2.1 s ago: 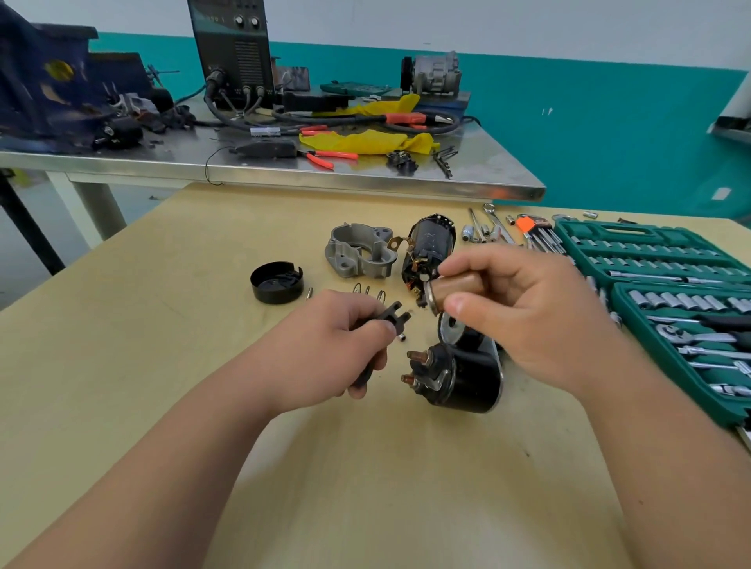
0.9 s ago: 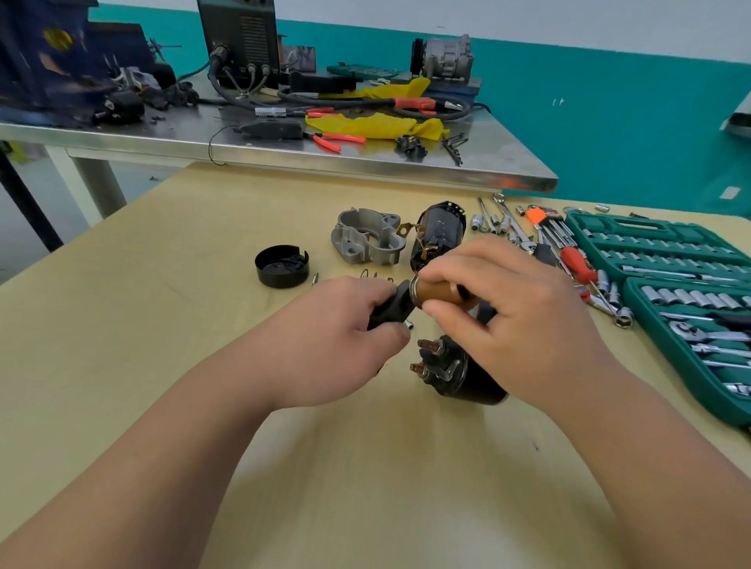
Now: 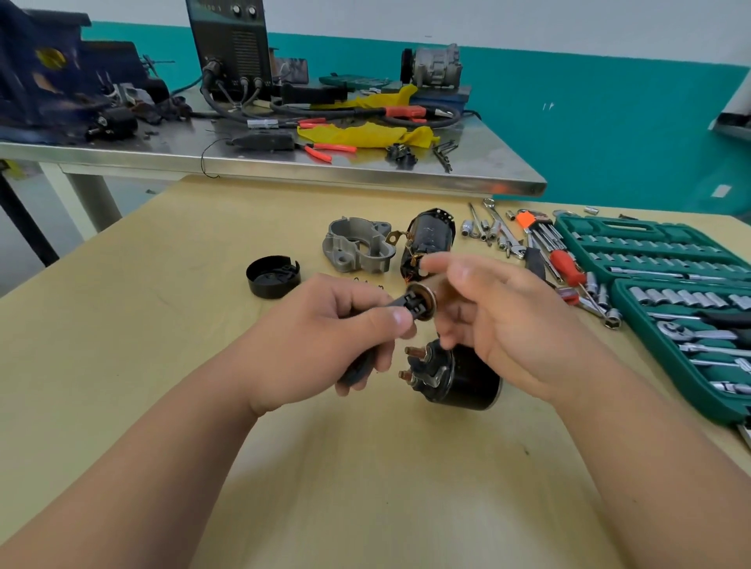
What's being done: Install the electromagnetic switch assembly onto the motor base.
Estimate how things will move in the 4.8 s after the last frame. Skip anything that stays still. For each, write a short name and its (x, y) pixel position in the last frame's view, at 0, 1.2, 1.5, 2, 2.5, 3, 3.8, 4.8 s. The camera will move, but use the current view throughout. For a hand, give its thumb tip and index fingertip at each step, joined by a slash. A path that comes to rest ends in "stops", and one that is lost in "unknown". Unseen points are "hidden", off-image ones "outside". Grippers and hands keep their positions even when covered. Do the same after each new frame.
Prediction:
black plastic shift fork: (381, 314) (533, 264) (544, 264) (517, 245) (510, 262) (511, 280) (452, 262) (466, 276)
copper solenoid plunger: (432, 293) (535, 318) (545, 320) (516, 321) (483, 314) (409, 291) (379, 276) (377, 281)
solenoid and pinion drive assembly: (460, 367) (473, 378) (457, 376) (410, 360) (457, 345) stops
left hand: (413, 318)/(404, 353) (512, 303)/(442, 291) (458, 309)/(458, 314) (381, 293)/(386, 275) (515, 330)/(483, 292) (397, 266)/(432, 261) (427, 274)/(432, 237) (423, 265)/(426, 267)
right hand: (442, 270)/(417, 269) (525, 253)/(509, 265) (540, 255)/(516, 263) (482, 265)/(491, 263) (498, 230)/(480, 260) (501, 249)/(485, 291) (487, 268)/(476, 249) (503, 233)/(485, 304)

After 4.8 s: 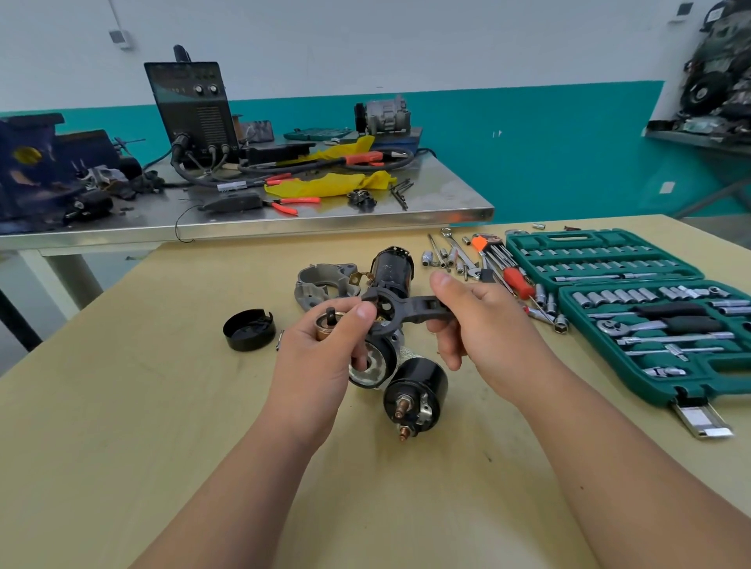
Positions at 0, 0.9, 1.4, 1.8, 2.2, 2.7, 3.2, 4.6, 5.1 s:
black plastic shift fork: (407, 310) (393, 306) (363, 311) (381, 316) (331, 302) (359, 305) (355, 310) (351, 327) (351, 325)
copper solenoid plunger: (330, 325) (331, 324) (359, 326) (381, 328) (403, 329) (433, 317) (427, 315) (405, 334) (405, 331)
left hand: (366, 307)/(372, 307) (365, 309)/(375, 288) (378, 319)/(373, 302) (388, 329)/(391, 292) (329, 293)/(328, 272) (367, 310)/(343, 249) (351, 297)/(339, 277) (332, 288)/(321, 286) (326, 291)/(320, 290)
right hand: (433, 268)/(429, 331) (412, 304)/(410, 286) (424, 283)/(404, 285) (347, 345)/(348, 307) (380, 340)/(373, 338) (413, 339)/(408, 294) (424, 310)/(398, 306) (400, 337)/(389, 349) (401, 332)/(385, 333)

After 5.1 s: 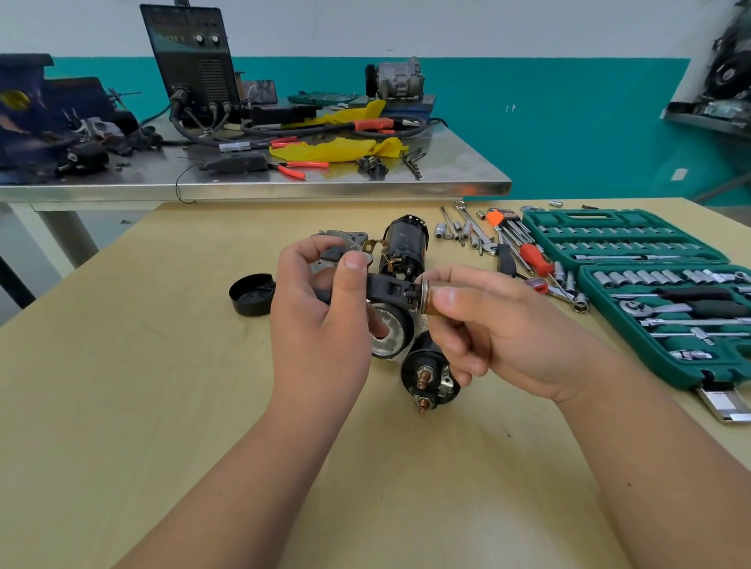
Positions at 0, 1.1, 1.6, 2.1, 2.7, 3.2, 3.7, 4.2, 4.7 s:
black plastic shift fork: (375, 289) (375, 284) (368, 282) (377, 287) (372, 284) (372, 275) (373, 287) (389, 277) (394, 276)
copper solenoid plunger: (433, 298) (446, 296) (452, 285) (447, 287) (440, 285) (469, 271) (456, 281) (454, 285) (460, 278)
left hand: (350, 251)/(344, 249) (346, 257)/(367, 260) (338, 252)/(346, 248) (352, 249)/(354, 245) (341, 250)/(351, 249) (343, 248)/(362, 249) (375, 269)/(383, 277) (368, 254)/(356, 245) (378, 260)/(351, 240)
right hand: (430, 298)/(410, 300) (432, 286)/(414, 302) (434, 287)/(422, 281) (430, 282)/(423, 290) (435, 263)/(427, 296) (481, 223)/(455, 291) (463, 239)/(450, 299) (449, 242)/(448, 299) (463, 242)/(434, 267)

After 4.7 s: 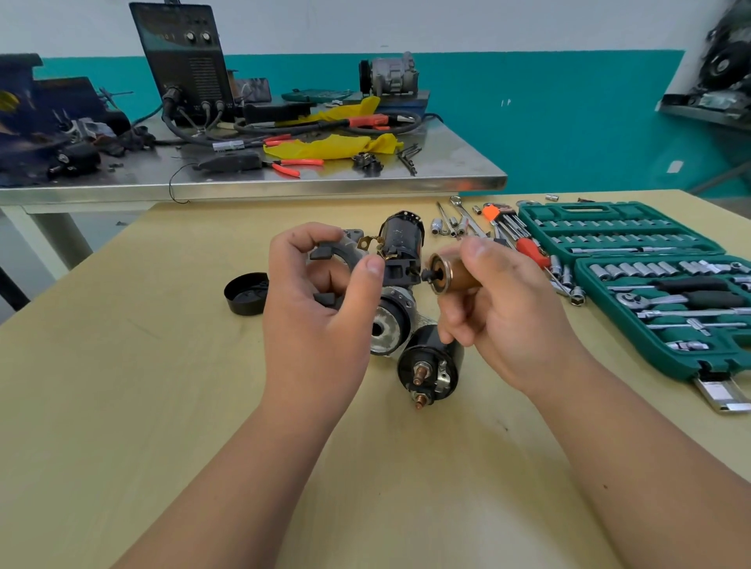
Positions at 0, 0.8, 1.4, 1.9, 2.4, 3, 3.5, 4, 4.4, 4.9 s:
black plastic shift fork: (387, 271) (383, 275) (376, 270) (373, 275) (385, 283) (361, 268) (361, 278) (364, 299) (365, 318) (404, 326)
copper solenoid plunger: (454, 272) (443, 276) (449, 274) (446, 280) (440, 280) (429, 279) (480, 241) (447, 273) (444, 276) (439, 283)
left hand: (371, 255)/(343, 235) (362, 255)/(344, 240) (350, 253)/(351, 244) (346, 255)/(352, 249) (367, 261)/(359, 242) (379, 264)/(371, 245) (359, 257)/(369, 251) (378, 278)/(395, 266) (419, 298)/(416, 277) (412, 291)/(419, 277)
right hand: (456, 236)/(428, 262) (436, 257)/(418, 264) (444, 252)/(422, 271) (441, 255)/(417, 276) (428, 271)/(424, 270) (429, 265)/(420, 266) (485, 220)/(460, 230) (448, 246)/(420, 270) (449, 245)/(414, 275) (438, 259)/(410, 271)

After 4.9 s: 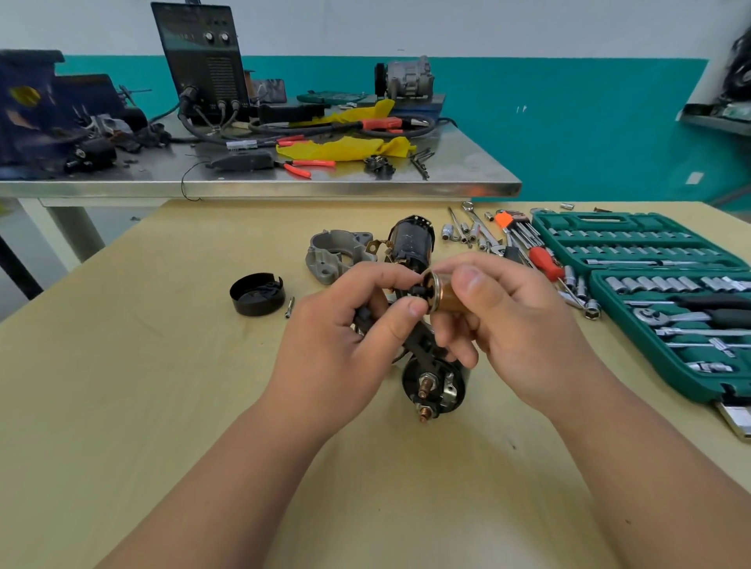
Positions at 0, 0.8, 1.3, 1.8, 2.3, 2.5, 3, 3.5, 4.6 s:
black plastic shift fork: (411, 337) (379, 304) (374, 301) (366, 298) (380, 301) (385, 306) (411, 295) (463, 266) (456, 193)
copper solenoid plunger: (449, 292) (440, 301) (446, 294) (439, 313) (444, 324) (451, 329) (470, 340) (486, 318) (425, 256)
solenoid and pinion drive assembly: (432, 366) (432, 366) (432, 366) (432, 366) (432, 366) (432, 366) (432, 366) (423, 350) (445, 367)
left hand: (421, 300)/(428, 286) (391, 269)/(399, 281) (350, 258)/(374, 263) (339, 255)/(360, 266) (353, 259)/(377, 258) (364, 262)/(389, 252) (385, 271)/(389, 228) (430, 296)/(388, 309) (419, 330)/(396, 265)
right hand: (449, 267)/(419, 279) (449, 285)/(415, 289) (457, 305)/(423, 278) (420, 325)/(401, 285) (404, 335)/(394, 316) (421, 312)/(390, 324) (438, 307)/(418, 326) (470, 286)/(461, 285) (440, 236)/(422, 226)

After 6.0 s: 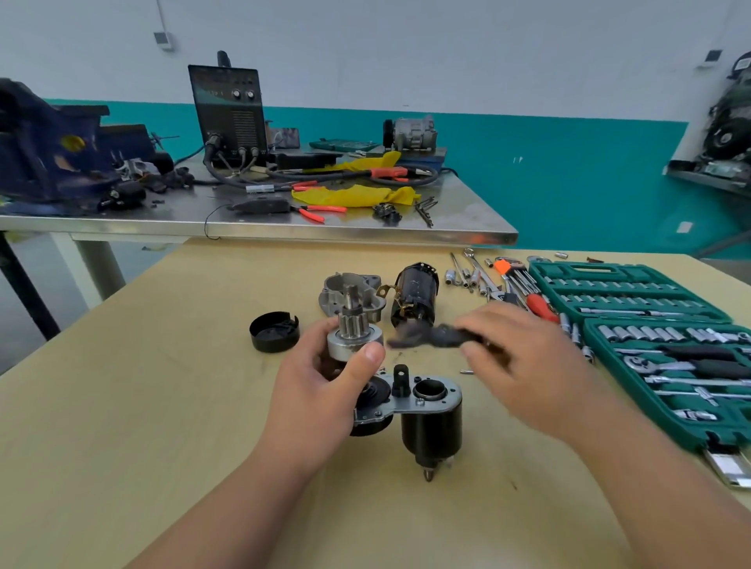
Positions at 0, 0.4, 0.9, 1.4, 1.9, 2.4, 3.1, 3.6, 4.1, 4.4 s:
black plastic shift fork: (434, 336) (423, 361) (416, 361) (419, 351) (416, 352) (428, 364) (424, 359) (422, 356) (420, 355) (449, 340)
copper solenoid plunger: (493, 351) (494, 363) (484, 363) (484, 348) (481, 351) (491, 365) (490, 358) (475, 333) (479, 327) (518, 319)
solenoid and pinion drive assembly: (406, 400) (413, 412) (411, 410) (413, 412) (412, 413) (423, 419) (421, 412) (420, 409) (419, 408) (410, 405)
left hand: (375, 350)/(368, 323) (386, 359)/(370, 320) (380, 354)/(376, 323) (385, 353)/(382, 323) (384, 355)/(378, 320) (396, 373)/(384, 321) (395, 369)/(380, 324) (390, 365)/(376, 322) (386, 358)/(376, 319) (372, 351)/(367, 321)
right hand: (461, 335)/(438, 342) (449, 351)/(433, 368) (437, 349)/(419, 356) (436, 335)/(421, 347) (441, 299)/(421, 340) (476, 288)/(443, 340) (459, 331)/(448, 342) (476, 309)/(451, 314) (442, 350)/(452, 317) (485, 342)/(492, 304)

